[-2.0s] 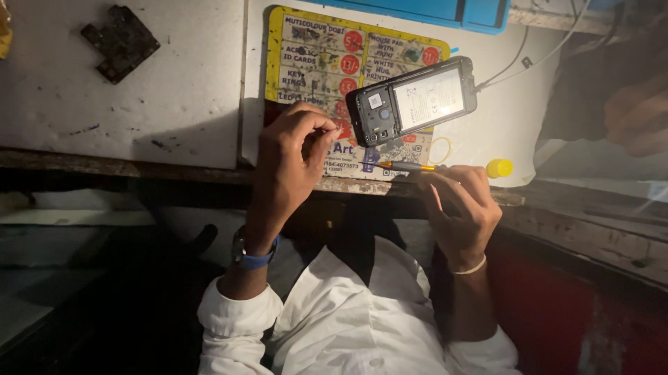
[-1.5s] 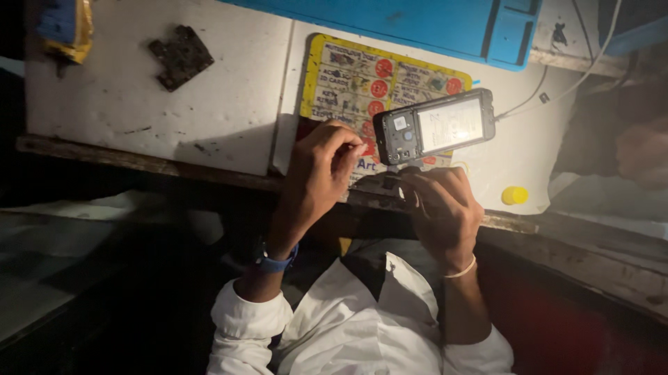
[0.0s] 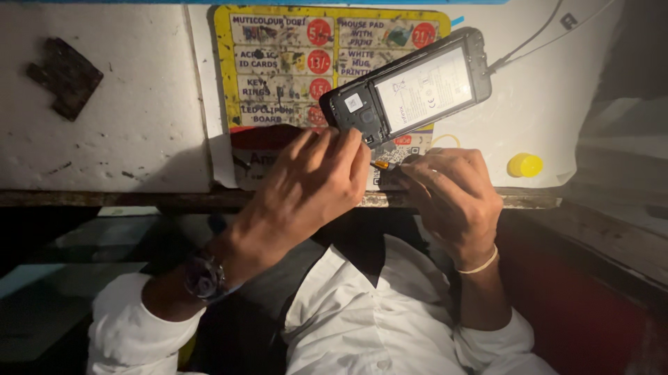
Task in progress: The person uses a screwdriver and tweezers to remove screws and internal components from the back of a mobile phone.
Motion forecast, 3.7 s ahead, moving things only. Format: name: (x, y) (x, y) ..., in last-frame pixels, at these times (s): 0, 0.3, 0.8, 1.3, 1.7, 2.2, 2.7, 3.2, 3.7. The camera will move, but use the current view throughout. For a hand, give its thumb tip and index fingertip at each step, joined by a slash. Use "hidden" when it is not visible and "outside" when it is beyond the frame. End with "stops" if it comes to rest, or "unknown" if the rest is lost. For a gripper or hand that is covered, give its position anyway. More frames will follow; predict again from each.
left hand: (350, 150)/(345, 148) (342, 156)/(355, 143) (325, 158)/(361, 130) (331, 155)/(362, 128) (329, 154)/(345, 137) (334, 149)/(352, 122) (339, 149)/(340, 139) (329, 155)/(343, 135) (339, 163)/(363, 134)
right hand: (408, 180)/(410, 165) (411, 179)/(412, 165) (409, 180)/(413, 161) (390, 151)/(383, 79) (388, 149)/(379, 82) (385, 151)/(380, 84) (384, 150)/(381, 84) (389, 152)/(378, 85) (381, 155)/(379, 86)

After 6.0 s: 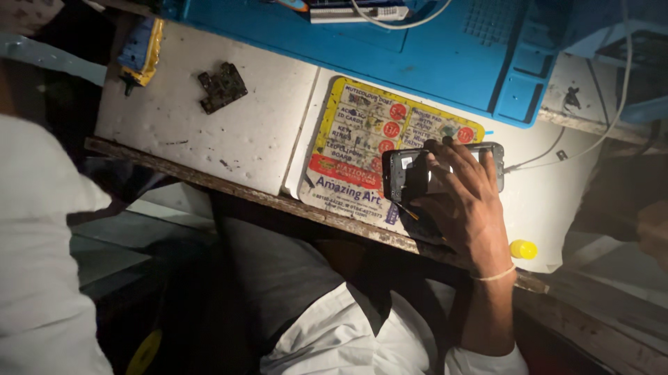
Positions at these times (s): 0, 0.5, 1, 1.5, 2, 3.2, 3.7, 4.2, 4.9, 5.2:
black smartphone with exposed battery: (441, 172) (441, 169) (442, 175) (431, 177) (431, 177) (440, 183) stops
silver metal tweezers: hidden hidden hidden (437, 273) (440, 298) (428, 266) (421, 267) (422, 270) stops
right hand: (416, 202)/(429, 158) (416, 201)/(427, 155) (416, 207)/(429, 161) (425, 286)/(420, 261) (397, 289)/(409, 274) (402, 236)/(420, 242) (402, 238)/(418, 250) stops

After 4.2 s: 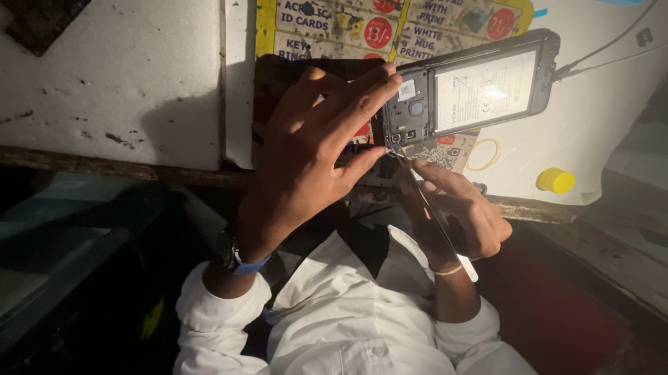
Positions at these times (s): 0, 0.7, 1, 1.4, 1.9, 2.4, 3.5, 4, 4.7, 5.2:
left hand: (383, 150)/(390, 77) (383, 151)/(388, 93) (384, 153)/(387, 94) (381, 149)/(388, 89) (381, 151)/(388, 93) (385, 152)/(388, 91) (387, 150)/(394, 104) stops

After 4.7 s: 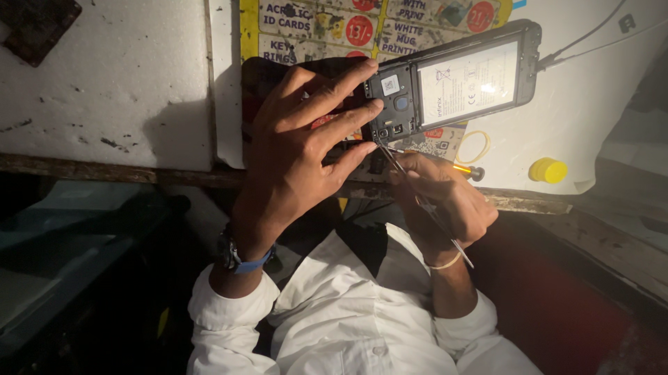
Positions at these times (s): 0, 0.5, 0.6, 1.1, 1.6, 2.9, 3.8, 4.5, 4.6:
silver metal tweezers: (424, 203) (427, 200) (428, 200) (405, 208) (408, 206) (403, 210) (489, 215) (432, 187) (428, 189)
left hand: (371, 147)/(375, 103) (371, 147)/(373, 105) (372, 146)/(373, 106) (373, 146)/(372, 108) (372, 145)/(371, 108) (371, 147)/(372, 108) (359, 138)/(361, 92) (363, 132)/(367, 88) (364, 133)/(368, 88)
right hand: (395, 166)/(413, 178) (393, 170)/(414, 176) (393, 167)/(413, 175) (386, 168)/(401, 179) (383, 170)/(403, 177) (384, 172)/(403, 186) (465, 180)/(492, 178) (437, 180)/(435, 163) (424, 177)/(429, 166)

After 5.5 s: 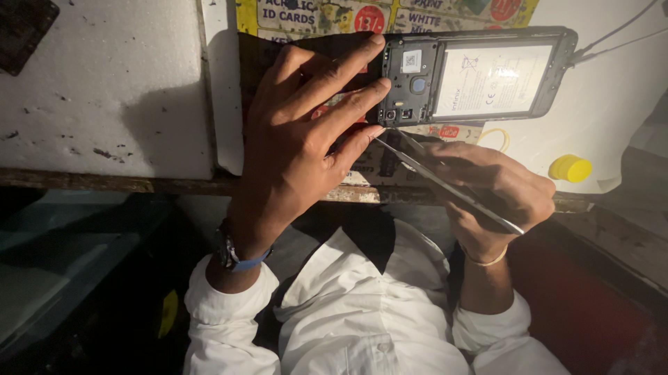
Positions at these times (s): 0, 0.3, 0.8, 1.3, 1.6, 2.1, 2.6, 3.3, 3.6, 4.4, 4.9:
black smartphone with exposed battery: (473, 77) (473, 76) (474, 79) (471, 82) (485, 82) (507, 85) (505, 78) (510, 80) (510, 82) stops
silver metal tweezers: (450, 186) (450, 187) (456, 186) (458, 191) (494, 187) (496, 200) (508, 204) (476, 218) (466, 219) (447, 231) (441, 238)
left hand: (381, 129)/(382, 84) (383, 131)/(382, 85) (377, 132)/(379, 92) (357, 100)/(373, 74) (365, 103)/(382, 78) (416, 152)/(416, 70) (417, 152)/(410, 69) (413, 154)/(412, 67) (409, 152)/(412, 67) (410, 145)/(407, 69) (408, 139)/(405, 72)
right hand: (447, 191)/(448, 164) (445, 187)/(446, 163) (446, 175)/(459, 173) (440, 180)/(451, 163) (466, 180)/(489, 181) (483, 181)/(497, 191) (489, 181)/(505, 192) (448, 181)/(479, 194) (445, 191)/(474, 204) (422, 207)/(452, 216) (419, 213)/(446, 221)

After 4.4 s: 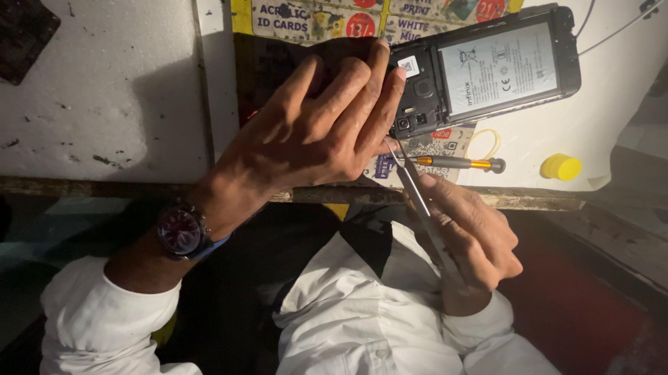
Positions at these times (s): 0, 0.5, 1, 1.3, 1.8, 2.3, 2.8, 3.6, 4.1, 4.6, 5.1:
black smartphone with exposed battery: (478, 72) (476, 73) (474, 76) (473, 73) (469, 63) (437, 67) (405, 69) (399, 64) (394, 65) (392, 61) (390, 60)
silver metal tweezers: (428, 214) (423, 221) (434, 211) (445, 224) (472, 220) (480, 197) (509, 120) (493, 107) (485, 107) hidden hidden
left hand: (393, 138)/(384, 64) (391, 133)/(383, 68) (391, 145)/(387, 71) (391, 141)/(381, 66) (378, 122)/(380, 65) (359, 134)/(366, 68) (330, 140)/(325, 93) (303, 128)/(306, 110) (296, 121)/(300, 117) (294, 108)/(295, 104) (302, 103)/(310, 94)
right hand: (407, 197)/(434, 202) (404, 203)/(430, 208) (421, 198)/(466, 209) (456, 221)/(483, 205) (463, 215)/(469, 197) (472, 189)/(486, 188) (471, 136)/(495, 133) (428, 164)/(462, 138) (409, 163)/(422, 153) (375, 94)/(368, 43) (374, 115)/(360, 42)

